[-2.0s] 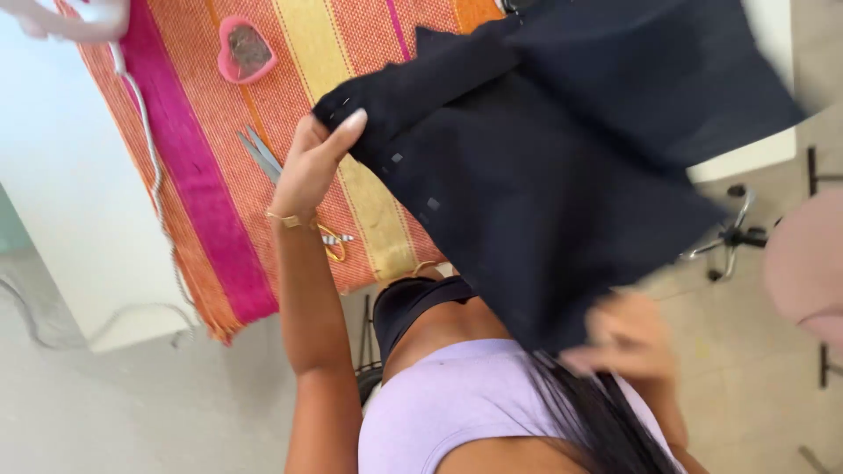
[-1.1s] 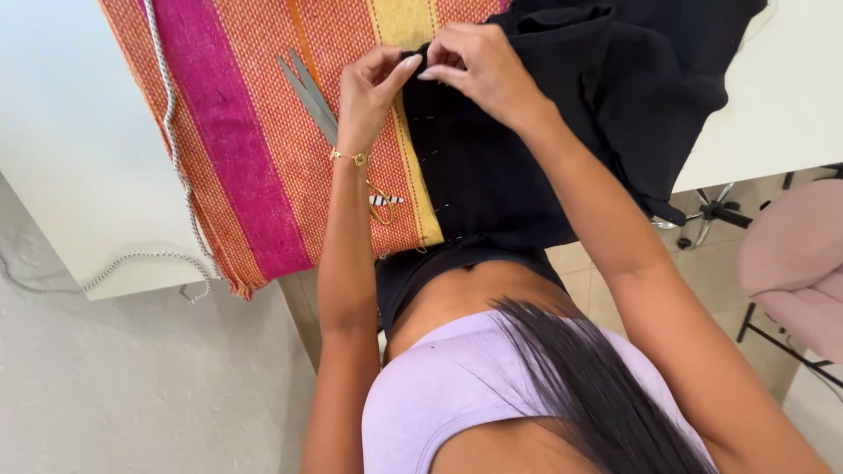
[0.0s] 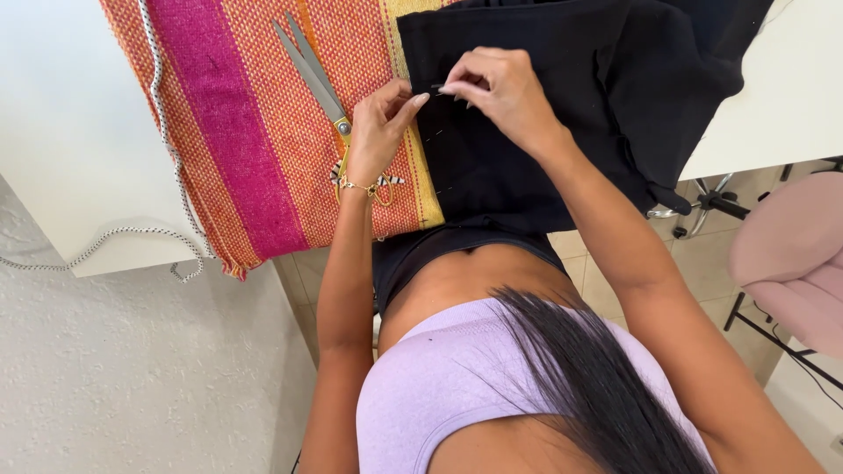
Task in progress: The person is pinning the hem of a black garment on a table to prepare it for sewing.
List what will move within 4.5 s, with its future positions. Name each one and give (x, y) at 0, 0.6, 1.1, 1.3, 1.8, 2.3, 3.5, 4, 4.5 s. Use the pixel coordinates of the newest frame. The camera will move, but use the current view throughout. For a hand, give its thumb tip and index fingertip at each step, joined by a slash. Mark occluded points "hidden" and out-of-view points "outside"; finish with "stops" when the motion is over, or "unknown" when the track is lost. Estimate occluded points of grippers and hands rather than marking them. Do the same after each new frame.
black garment: (580, 112) (574, 115) (567, 118) (570, 121) (560, 136) (568, 124) (562, 131) (582, 96) (586, 65)
small bunch of sewing pins: (439, 90) (456, 88) (443, 139) (454, 135) (455, 193) (458, 162) (451, 196) (431, 74) hidden
left hand: (425, 94)/(411, 113) (429, 103)/(419, 111) (438, 139)/(427, 150) (438, 148)/(430, 154) (445, 194)/(443, 189) (448, 127)/(446, 114) (436, 206)/(435, 196) (442, 199)/(431, 201) (419, 162)/(408, 136)
right hand: (439, 89)/(449, 91) (454, 98)/(462, 98) (448, 140)/(452, 134) (459, 140)/(465, 136) (459, 193)/(461, 191) (464, 163)/(464, 162) (459, 196)/(456, 196) (434, 79)/(444, 82) unknown

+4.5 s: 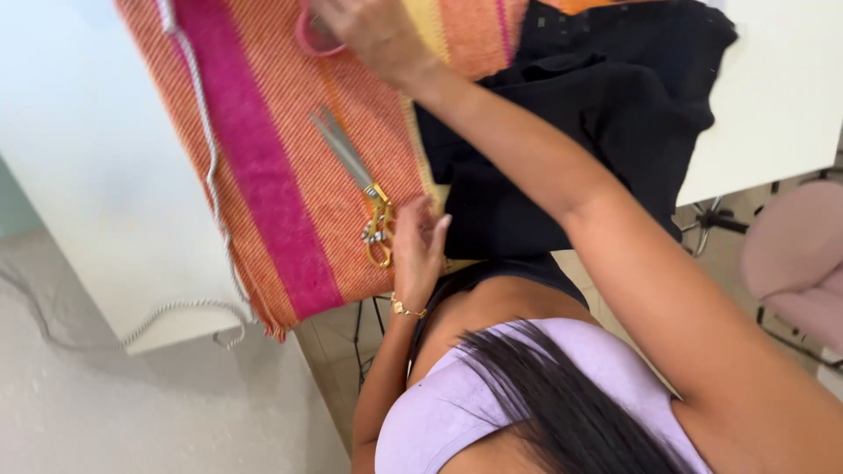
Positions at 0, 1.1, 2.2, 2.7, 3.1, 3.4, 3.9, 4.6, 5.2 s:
black garment: (580, 125) (585, 166) (723, 204) (563, 135) (560, 155) (563, 146) (562, 132) (565, 136) (566, 128)
left hand: (443, 218)/(431, 196) (449, 198)/(438, 199) (550, 307)/(565, 248) (462, 226)/(459, 223) (461, 219)/(463, 218) (469, 223)/(467, 221) (457, 193)/(452, 195) (460, 199)/(460, 200) (457, 174)/(457, 176)

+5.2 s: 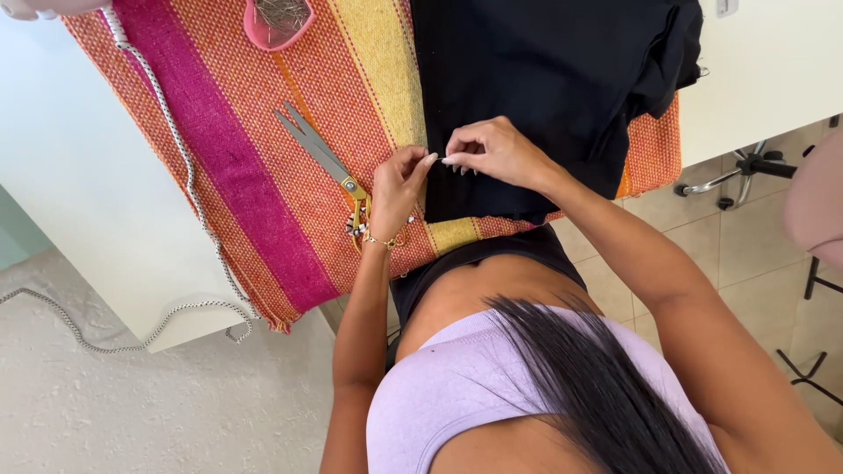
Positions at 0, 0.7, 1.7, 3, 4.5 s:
black garment: (547, 92) (545, 75) (559, 62) (553, 56) (542, 61)
small bunch of sewing pins: (443, 161) (434, 110) (435, 59) outside outside
left hand: (431, 156)/(433, 158) (424, 111)/(425, 111) (426, 55)/(424, 65) (416, 2)/(414, 4) outside
right hand: (449, 160)/(450, 163) (442, 114)/(444, 117) (433, 62)/(441, 64) (432, 6)/(429, 11) outside

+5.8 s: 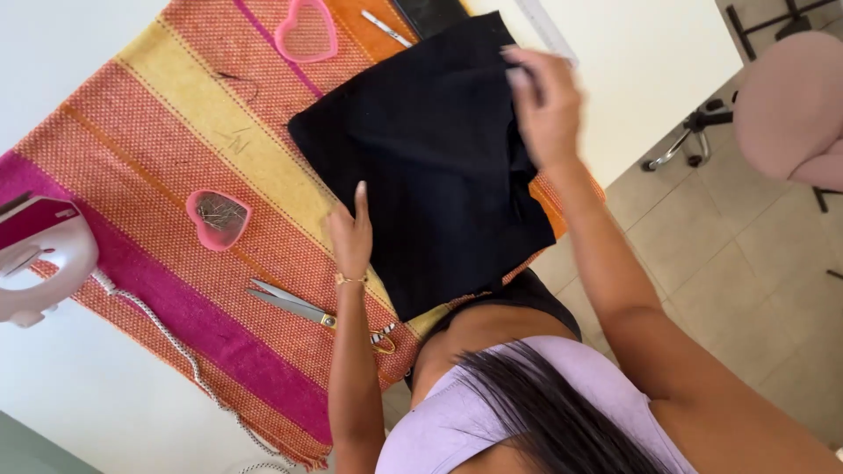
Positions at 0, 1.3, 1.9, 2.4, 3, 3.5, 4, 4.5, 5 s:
black garment: (428, 165) (471, 305) (474, 251) (485, 252) (484, 245) (498, 261) (504, 274) (506, 272) (500, 283)
left hand: (366, 187)/(348, 227) (201, 450)/(174, 425) (393, 384)/(362, 385) (455, 220)/(423, 207) (449, 214)/(431, 209) (475, 310)/(465, 313) (496, 311)/(481, 326) (467, 311)/(460, 309) (466, 316)/(459, 313)
right hand: (504, 76)/(502, 54) (838, 84)/(800, 48) (627, 127)/(626, 115) (472, 190)/(472, 166) (511, 201)/(523, 180) (553, 230)/(558, 209) (529, 264)/(517, 264) (548, 273)/(534, 267) (546, 290)/(532, 278)

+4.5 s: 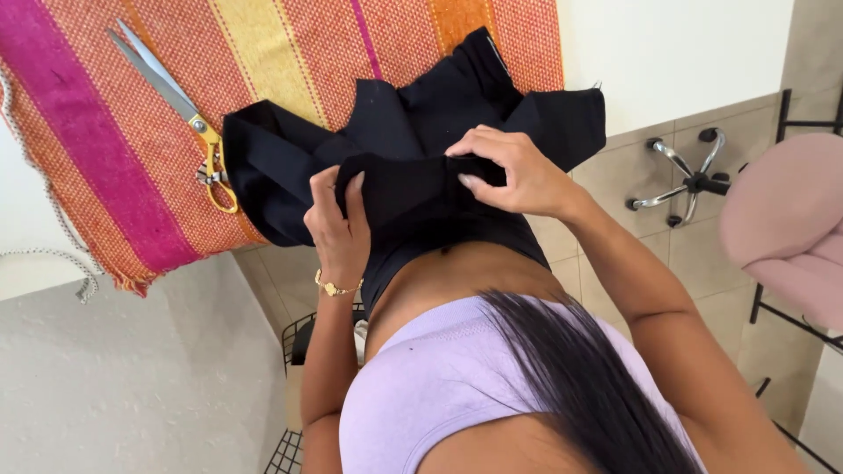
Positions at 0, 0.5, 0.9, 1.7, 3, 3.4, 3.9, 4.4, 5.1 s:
black garment: (415, 151) (400, 155) (396, 149) (406, 162) (427, 156) (428, 148) (398, 142) (429, 142) (403, 148)
left hand: (353, 176)/(347, 171) (344, 173)/(338, 166) (359, 177)/(348, 161) (429, 114)/(401, 84) (419, 207)/(423, 186) (441, 192)/(444, 184) (416, 194)/(419, 189) (446, 125)/(434, 109) (421, 167)/(434, 157)
right hand: (459, 174)/(448, 159) (448, 191)/(439, 169) (445, 195)/(446, 181) (437, 233)/(438, 228) (461, 228)/(452, 230) (502, 224)/(475, 201) (469, 200)/(454, 200) (459, 193)/(446, 193) (438, 178)/(439, 170)

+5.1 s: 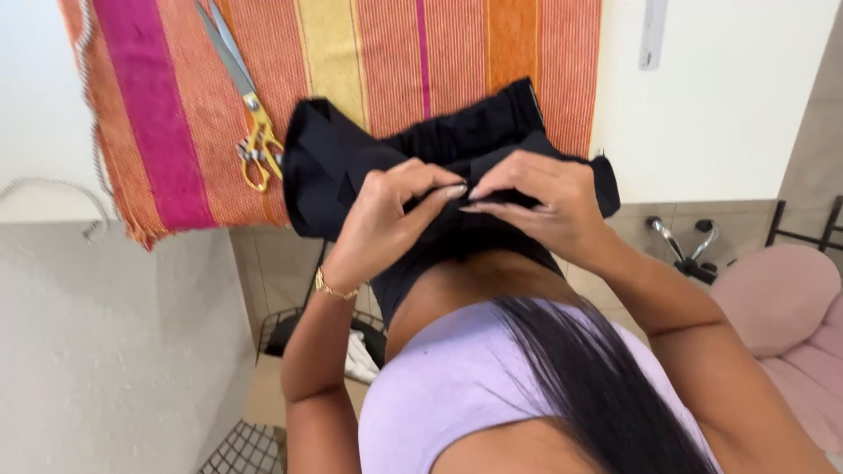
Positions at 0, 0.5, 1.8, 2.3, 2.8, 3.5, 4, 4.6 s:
black garment: (441, 165) (452, 163) (455, 171) (427, 151) (456, 177) (422, 88) (402, 69) (409, 42)
left hand: (453, 185)/(467, 179) (457, 223)/(451, 209) (447, 181)/(431, 194) (407, 207)/(417, 198) (477, 187)/(486, 174) (334, 13)/(326, 16) (325, 9)/(322, 4) (318, 1)/outside
right hand: (467, 199)/(470, 192) (465, 209)/(470, 202) (535, 104)/(583, 102) (595, 170)/(620, 174) (649, 107)/(647, 145) outside unknown

